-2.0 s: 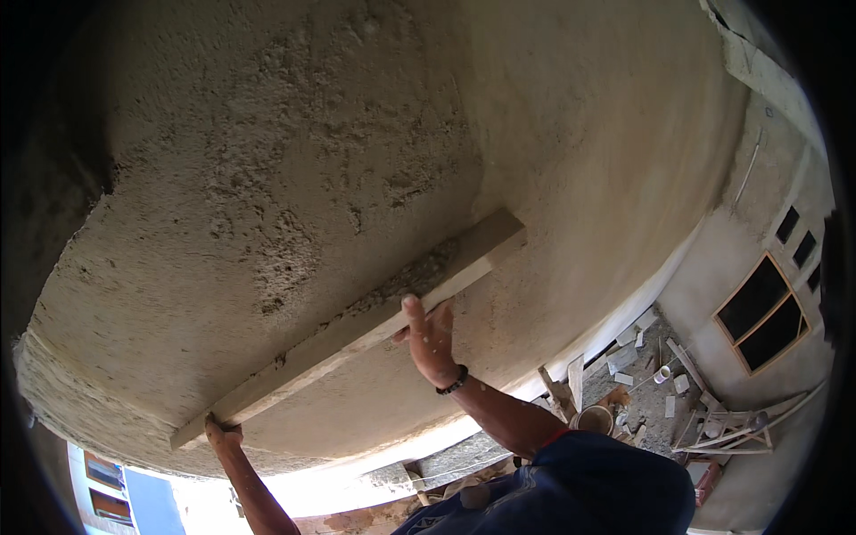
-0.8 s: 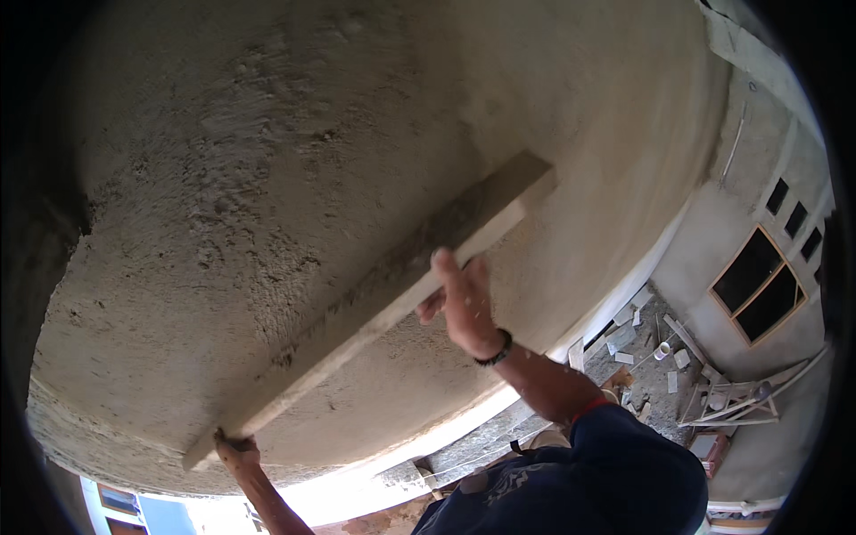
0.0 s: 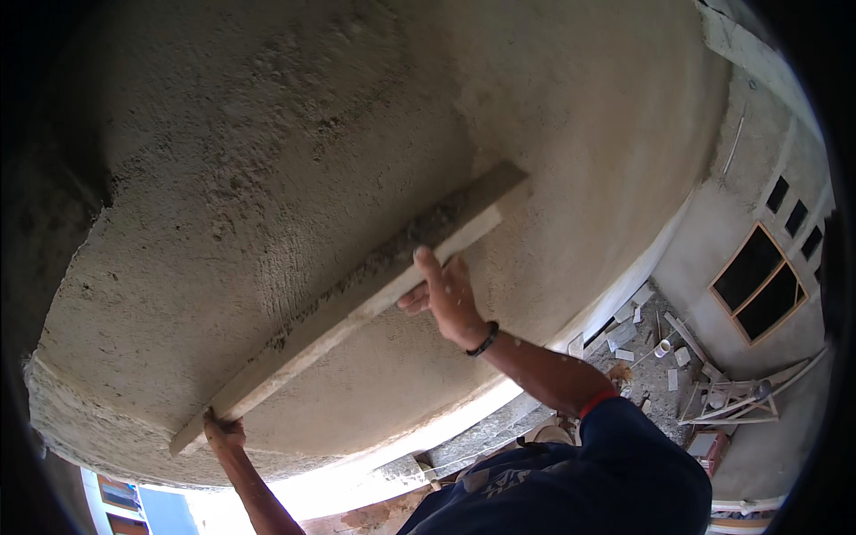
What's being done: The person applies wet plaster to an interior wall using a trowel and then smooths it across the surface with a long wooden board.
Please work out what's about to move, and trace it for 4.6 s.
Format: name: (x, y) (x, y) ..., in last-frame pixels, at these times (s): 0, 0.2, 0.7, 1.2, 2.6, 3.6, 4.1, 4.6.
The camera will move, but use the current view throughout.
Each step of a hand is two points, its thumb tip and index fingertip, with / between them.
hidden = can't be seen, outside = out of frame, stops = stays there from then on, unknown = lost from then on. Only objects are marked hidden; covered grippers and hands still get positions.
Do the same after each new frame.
long wooden screed board: (345, 310) (338, 298) (215, 166) (271, 228) (259, 211) (181, 141) (253, 180) (171, 148)
left hand: (204, 407)/(212, 397) (196, 410)/(202, 400) (136, 355)/(149, 341) (163, 385)/(171, 375) (150, 373)/(161, 363) (129, 337)/(139, 322) (155, 372)/(165, 360) (123, 333)/(138, 322)
right hand: (423, 246)/(411, 270) (416, 228)/(405, 252) outside (366, 91)/(371, 142) (389, 44)/(394, 96) outside outside/(360, 53) outside

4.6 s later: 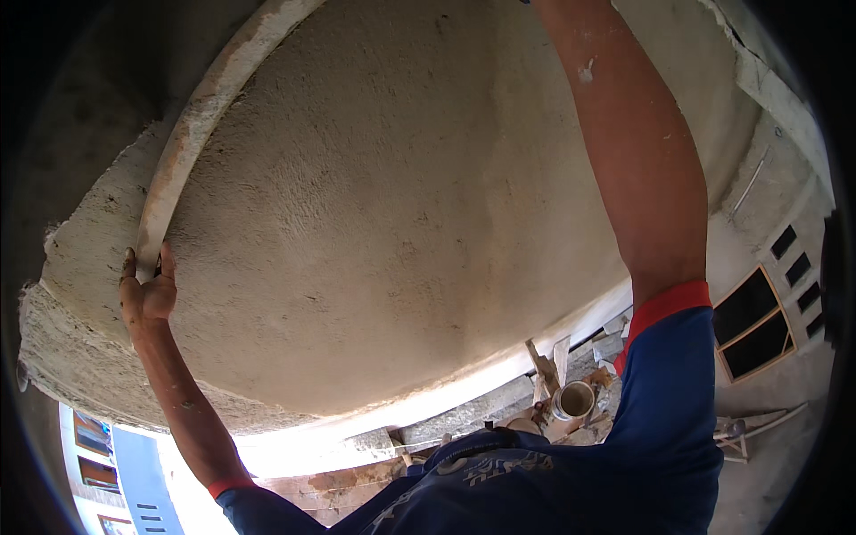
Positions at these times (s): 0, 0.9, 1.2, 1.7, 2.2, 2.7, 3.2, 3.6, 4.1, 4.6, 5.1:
long wooden screed board: (225, 80) (268, 75) (226, 87) (327, 247) (339, 341) (395, 472) outside outside outside outside outside
pointed trowel with wooden handle: hidden hidden hidden hidden (408, 469) (408, 469) (408, 469) (408, 469) (413, 475) (397, 482) (429, 505)
left hand: (131, 255)/(147, 247) (137, 259)/(157, 248) (125, 237)/(139, 219) (182, 326)/(192, 316) (219, 388)/(225, 378) outside outside outside outside outside outside
right hand: outside outside outside (456, 173)/(446, 197) (449, 301)/(446, 314) (470, 399)/(468, 405) (441, 460)/(444, 465) (426, 471)/(425, 466) (418, 465)/(411, 463) (429, 476)/(416, 470) (466, 492)/(444, 495)

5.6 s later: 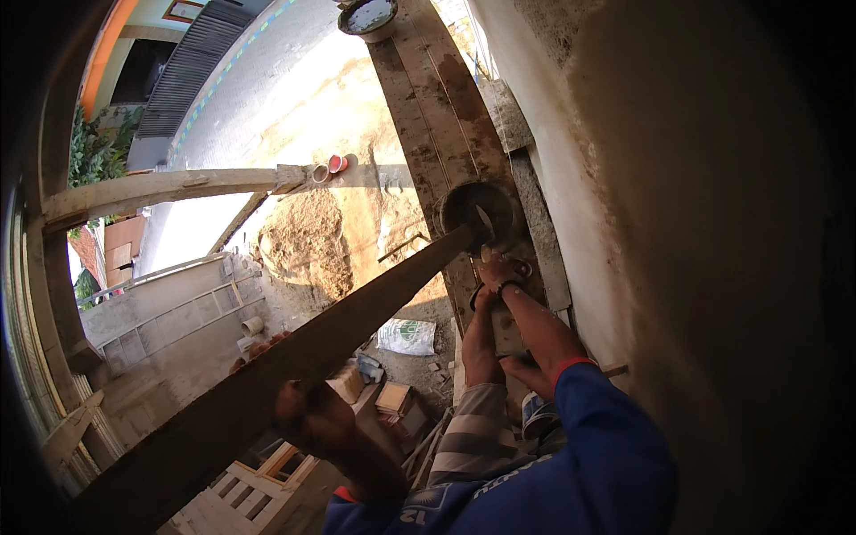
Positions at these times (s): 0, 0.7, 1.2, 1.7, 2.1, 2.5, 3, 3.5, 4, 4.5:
long wooden screed board: (305, 354) (226, 306) (215, 295) (183, 317) (185, 240) (189, 226) (105, 435) (189, 435) (256, 412) (507, 429)
pointed trowel with wooden handle: (487, 233) (300, 340) (307, 352) (488, 241) (486, 207) (260, 458) (423, 279) (484, 234) (500, 227) (500, 227)
left hand: (288, 390)/(253, 348) (351, 307)/(322, 295) (360, 311)/(331, 294) (237, 330)/(191, 261) (159, 279)/(204, 210) (218, 270)/(232, 208) (83, 435)/(92, 379) unknown
right hand: (484, 273)/(487, 256) outside/(385, 500) (393, 507)/(370, 435) (492, 307)/(489, 274) (555, 416)/(562, 296) outside (503, 390)/(473, 333) (495, 268)/(498, 257) (498, 303)/(503, 291) (628, 452)/(626, 429)

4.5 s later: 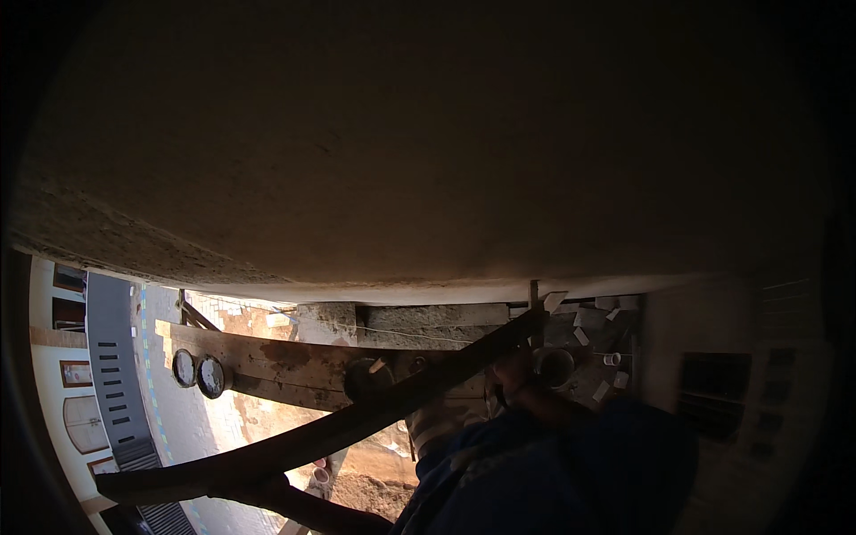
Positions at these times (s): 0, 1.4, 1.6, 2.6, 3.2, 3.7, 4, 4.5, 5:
long wooden screed board: (350, 425) (502, 26) (457, 52) (423, 15) hidden hidden hidden hidden outside
left hand: (255, 491)/(256, 508) (159, 181)/(171, 171) (162, 184)/(175, 174) (143, 182)/(155, 170) (105, 143)/(124, 127) (96, 141)/(113, 125) (112, 159)/(127, 145) (115, 165)/(125, 148) (138, 171)/(149, 159)

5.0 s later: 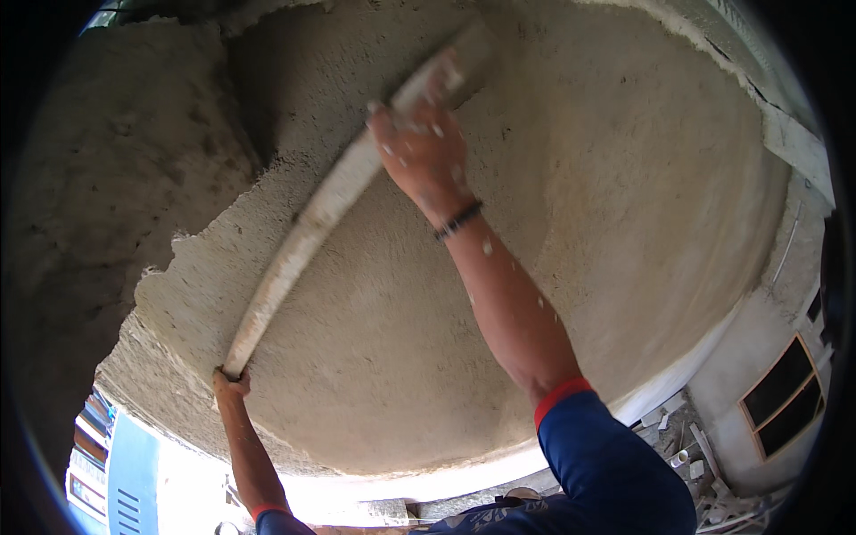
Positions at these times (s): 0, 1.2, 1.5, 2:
long wooden screed board: (325, 207) (354, 218) (418, 321) (403, 402)
left hand: (219, 364)/(226, 357) (204, 336)/(214, 332) (233, 376)/(242, 371) (259, 413)/(264, 404)
right hand: (377, 122)/(391, 98) (497, 137)/(505, 108) (504, 264)/(558, 250) (491, 377)/(531, 371)

